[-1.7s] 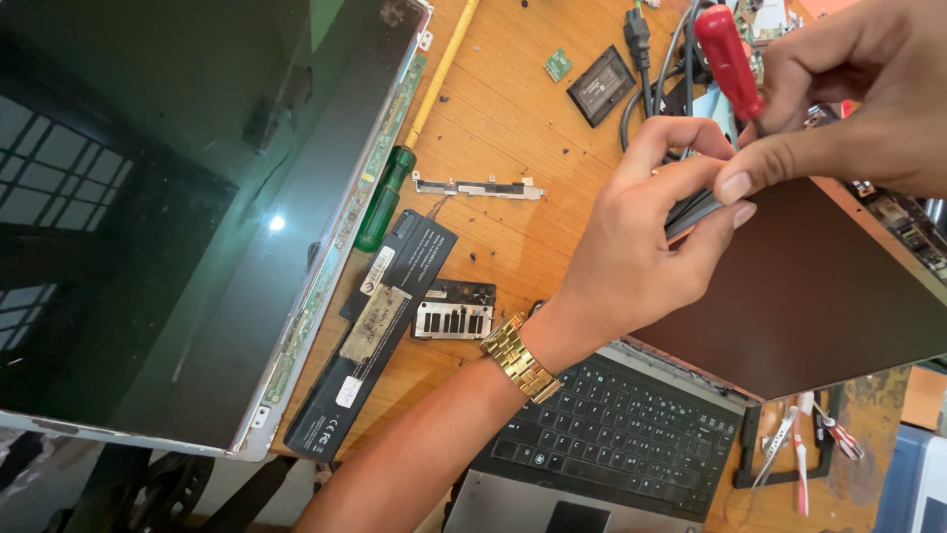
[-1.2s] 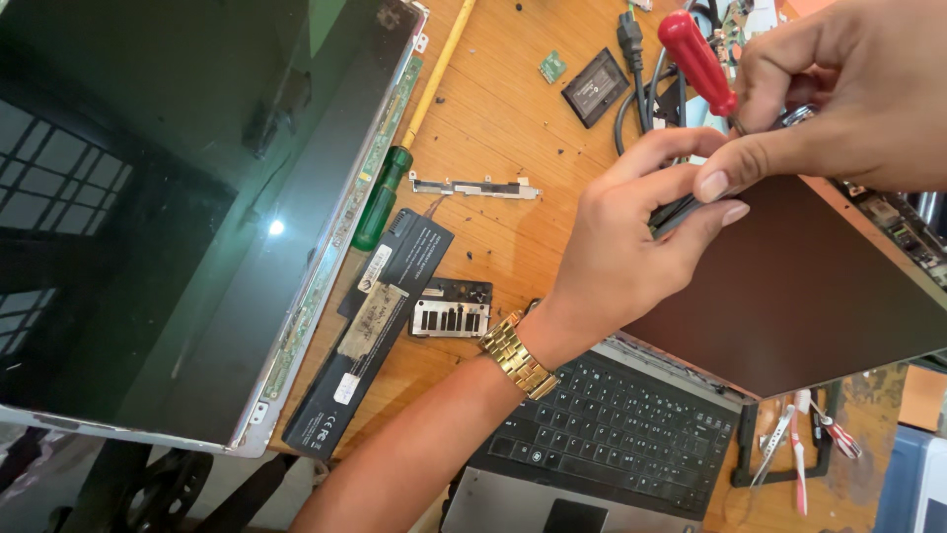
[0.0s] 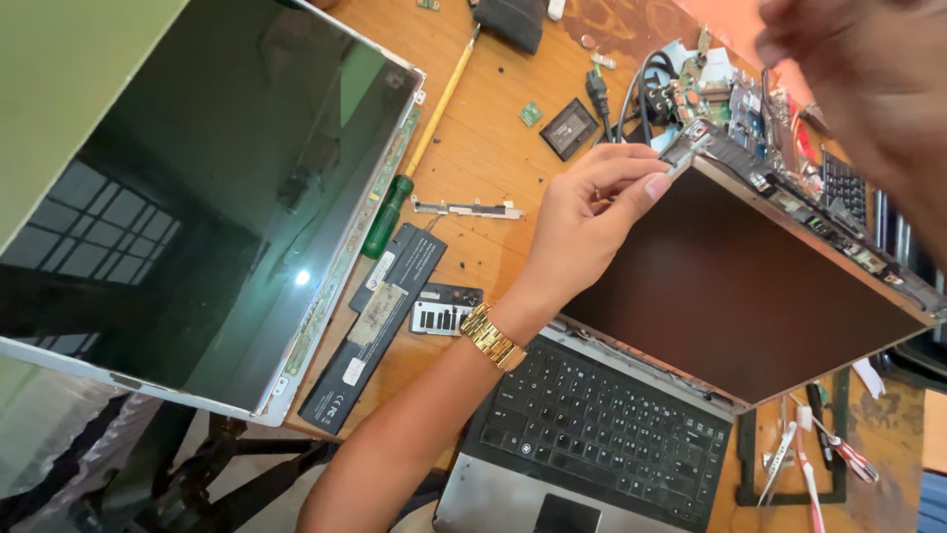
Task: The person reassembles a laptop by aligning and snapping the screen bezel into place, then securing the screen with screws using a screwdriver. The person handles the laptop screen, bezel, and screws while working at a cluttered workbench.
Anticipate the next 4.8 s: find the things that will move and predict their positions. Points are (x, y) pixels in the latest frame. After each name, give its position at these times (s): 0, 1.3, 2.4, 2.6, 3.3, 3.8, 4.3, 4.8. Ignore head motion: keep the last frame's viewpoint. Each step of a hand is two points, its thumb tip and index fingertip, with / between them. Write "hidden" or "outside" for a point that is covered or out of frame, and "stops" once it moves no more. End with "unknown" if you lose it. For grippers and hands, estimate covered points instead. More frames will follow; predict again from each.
small red-handled screwdriver: hidden (735, 8) (653, 72) (647, 78) (615, 124) (623, 111) (658, 112) (656, 132)
silver and black laptop: (644, 370) (635, 378) (640, 371) (640, 370) (640, 363) (636, 367) (625, 360) (626, 364)
left hand: (658, 182)/(668, 175) (673, 199)/(672, 176) (670, 199)/(672, 176) stops
right hand: (794, 27)/(799, 70) (773, 24)/(749, 29) (638, 71)/(597, 31) (636, 75)/(593, 33) (618, 86)/(613, 99) (614, 99)/(605, 104) (629, 106)/(640, 66) (680, 90)/(674, 83)

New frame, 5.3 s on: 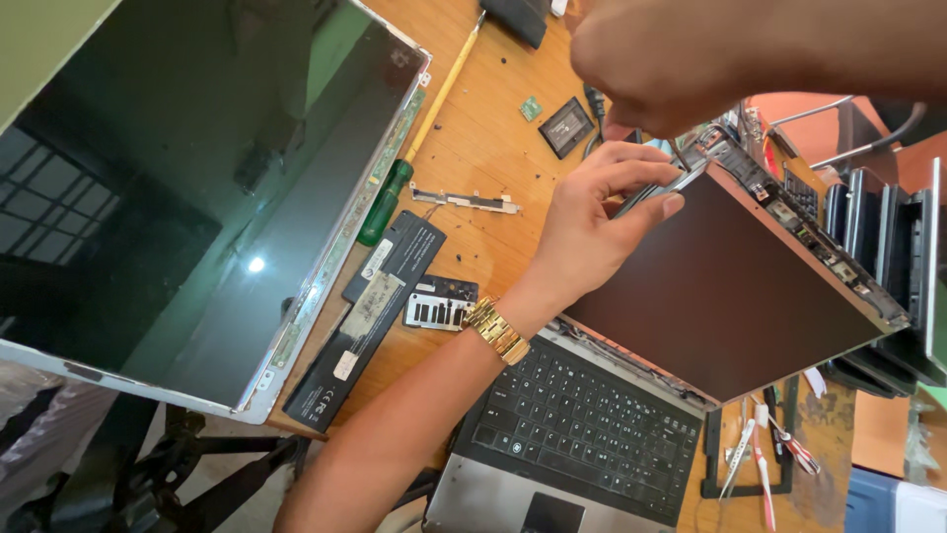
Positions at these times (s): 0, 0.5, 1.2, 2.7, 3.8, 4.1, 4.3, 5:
silver and black laptop: (621, 370) (622, 367) (641, 370) (657, 405) (647, 405) (646, 407) (644, 411) (615, 396)
left hand: (675, 204)/(675, 178) (674, 201)/(676, 175) (670, 204)/(672, 180) (667, 233)/(663, 207) (645, 233)/(642, 184) (671, 210)/(673, 175) (678, 206)/(673, 186) (603, 240)/(594, 230)
right hand: (679, 108)/(677, 97) (667, 121)/(666, 107) (672, 149)/(677, 132) (795, 409)/(809, 393) (766, 378)/(755, 366) (765, 379)/(756, 371) (765, 382)/(753, 374) (747, 371)/(739, 360)

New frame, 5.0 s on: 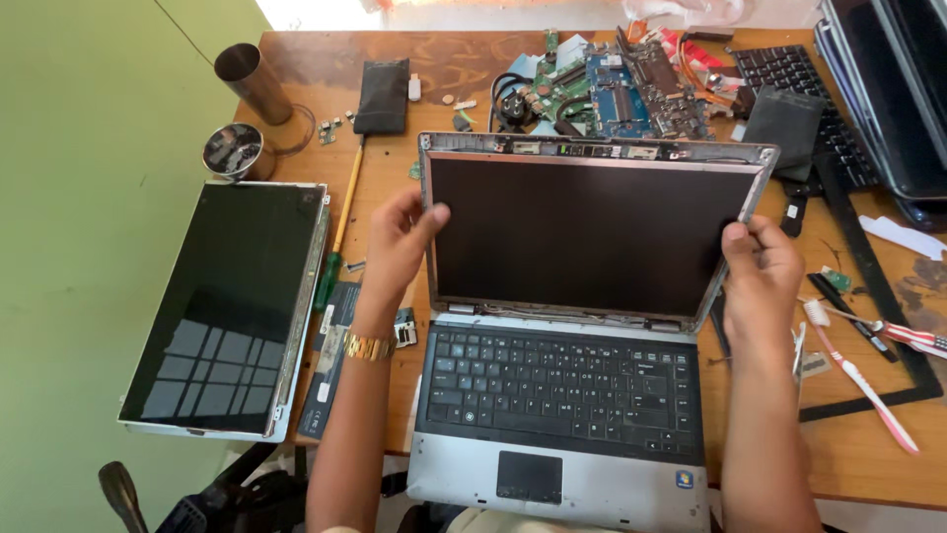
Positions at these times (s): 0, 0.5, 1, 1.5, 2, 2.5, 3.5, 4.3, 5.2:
black laptop screen bezel: (814, 296) (814, 296) (814, 296) (814, 296) (814, 296) (814, 296) (879, 248) (822, 255) (822, 255)
silver and black laptop: (564, 323) (564, 316) (558, 311) (558, 309) (553, 306) (556, 307) (555, 303) stops
stars-and-stripes handled screwdriver: (895, 332) (895, 332) (895, 332) (895, 332) (905, 263) (923, 278) stops
left hand: (446, 210)/(444, 206) (444, 278)/(434, 272) (451, 287)/(440, 273) (450, 282)/(441, 265) (452, 277)/(443, 262) stops
right hand: (729, 227)/(727, 220) (688, 294)/(690, 267) (686, 306)/(693, 293) (703, 304)/(724, 284) (871, 310)/(872, 282) (926, 294)/(940, 287) outside (783, 363)/(830, 348) (776, 321)/(840, 315)

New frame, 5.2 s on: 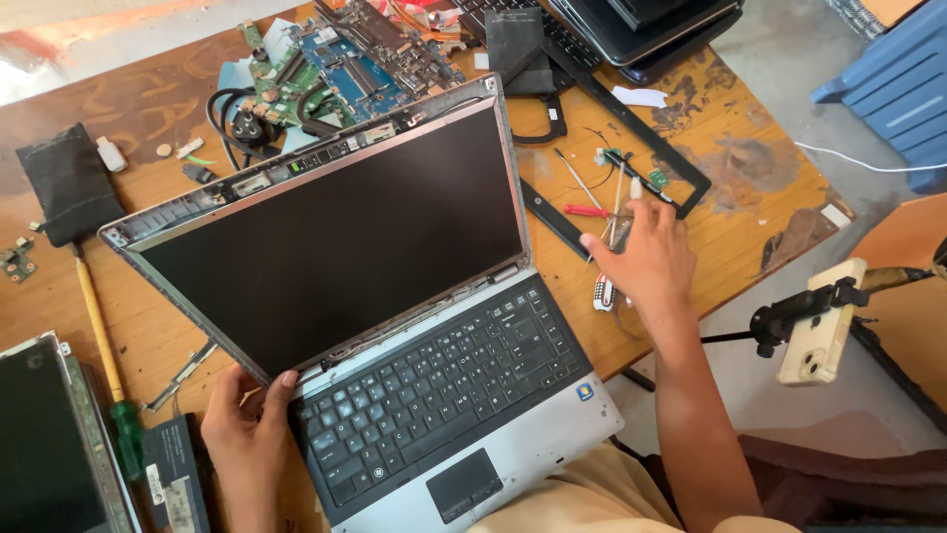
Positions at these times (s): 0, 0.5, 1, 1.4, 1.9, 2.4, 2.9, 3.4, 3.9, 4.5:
black laptop screen bezel: (595, 163) (595, 163) (595, 163) (601, 162) (647, 163) (665, 158) (623, 188) (610, 191) (653, 165) (625, 82)
stars-and-stripes handled screwdriver: (605, 281) (636, 259) (605, 145) (635, 192) stops
pink and white toothbrush: (627, 230) (640, 188) (614, 141) stops
metal tweezers: (617, 207) (657, 155) (582, 129) (584, 141) stops
left hand: (288, 372)/(267, 370) (287, 377)/(265, 366) (289, 378)/(269, 368) (290, 372)/(270, 364) (280, 373)/(263, 374) (261, 364)/(205, 352) (580, 244)/(548, 222) (574, 194)/(570, 206) (610, 190)/(611, 188) (405, 182)/(402, 149)
right hand: (591, 239)/(630, 210) (639, 190)/(630, 174) (617, 157)/(618, 145) (596, 260)/(613, 241) (640, 279)/(658, 254) (666, 280)/(685, 261) (659, 283)/(671, 264) (712, 301)/(695, 280) (711, 296)/(704, 276) (731, 288)/(732, 269)

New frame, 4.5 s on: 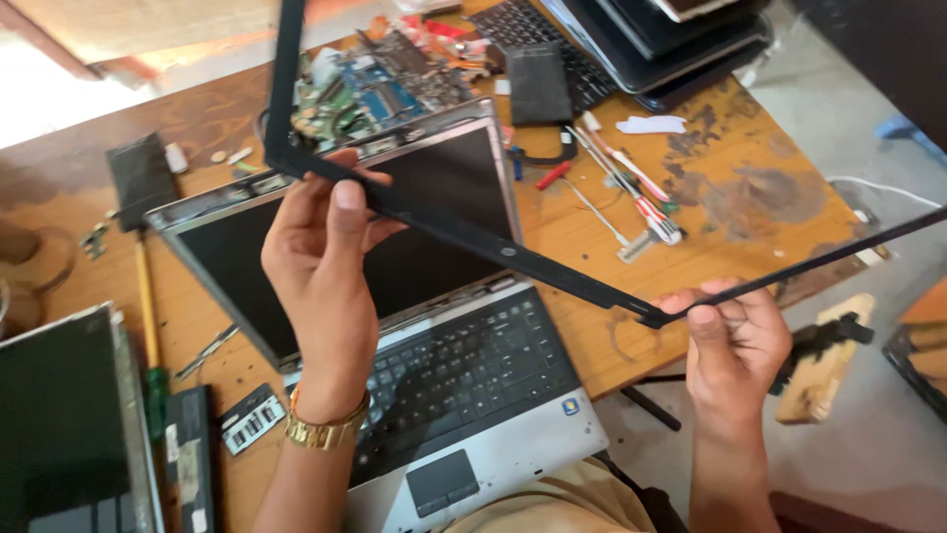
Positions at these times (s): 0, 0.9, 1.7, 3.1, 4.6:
black laptop screen bezel: (592, 104) (388, 220) (394, 239) (371, 254) (356, 247)
left hand: (348, 189)/(356, 162) (244, 368)/(235, 360) (245, 377)/(235, 369) (299, 366)/(270, 342) (267, 354)/(270, 351)
right hand: (702, 312)/(709, 293) (519, 260)/(514, 243) (520, 267)/(520, 250) (510, 275)/(503, 259) (515, 262)/(516, 262)

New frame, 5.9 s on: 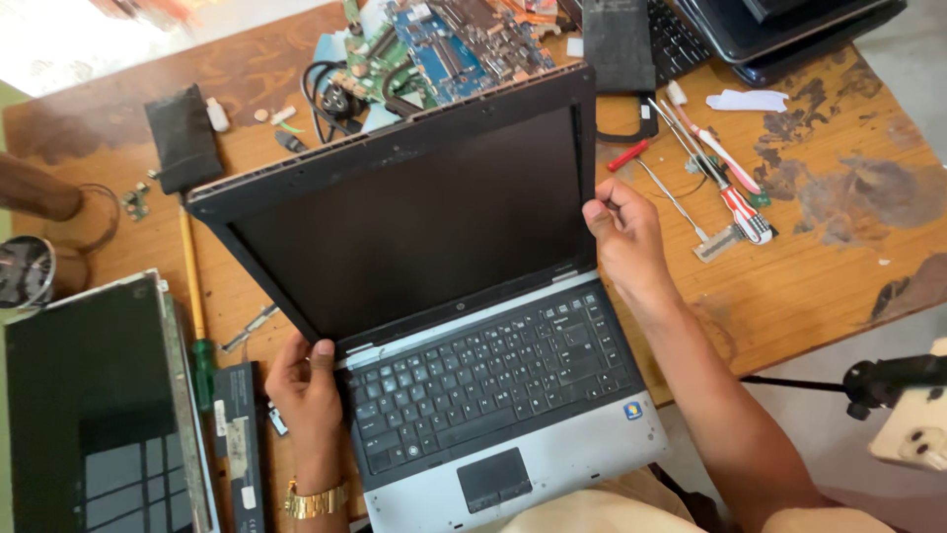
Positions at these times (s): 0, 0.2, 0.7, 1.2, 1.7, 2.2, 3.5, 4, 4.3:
black laptop screen bezel: (419, 222) (416, 221) (416, 221) (416, 218) (509, 168) (529, 151) (528, 170) (512, 183) (496, 189)
silver and black laptop: (465, 318) (462, 315) (463, 316) (470, 310) (549, 253) (567, 236) (569, 267) (552, 284) (538, 291)
left hand: (327, 338)/(322, 322) (324, 339)/(322, 322) (325, 341)/(324, 325) (253, 344)/(224, 349) (620, 81)/outside (624, 87)/(608, 55) (612, 62)/(601, 58) (611, 50)/(593, 54) (615, 56)/(590, 57)
right hand: (581, 201)/(582, 210) (582, 189)/(581, 182) (582, 177)/(586, 173) (578, 192)/(574, 180) (581, 184)/(586, 180) (599, 175)/(601, 178) (593, 96)/(595, 108) (594, 91)/(591, 96) (581, 98)/(583, 112)

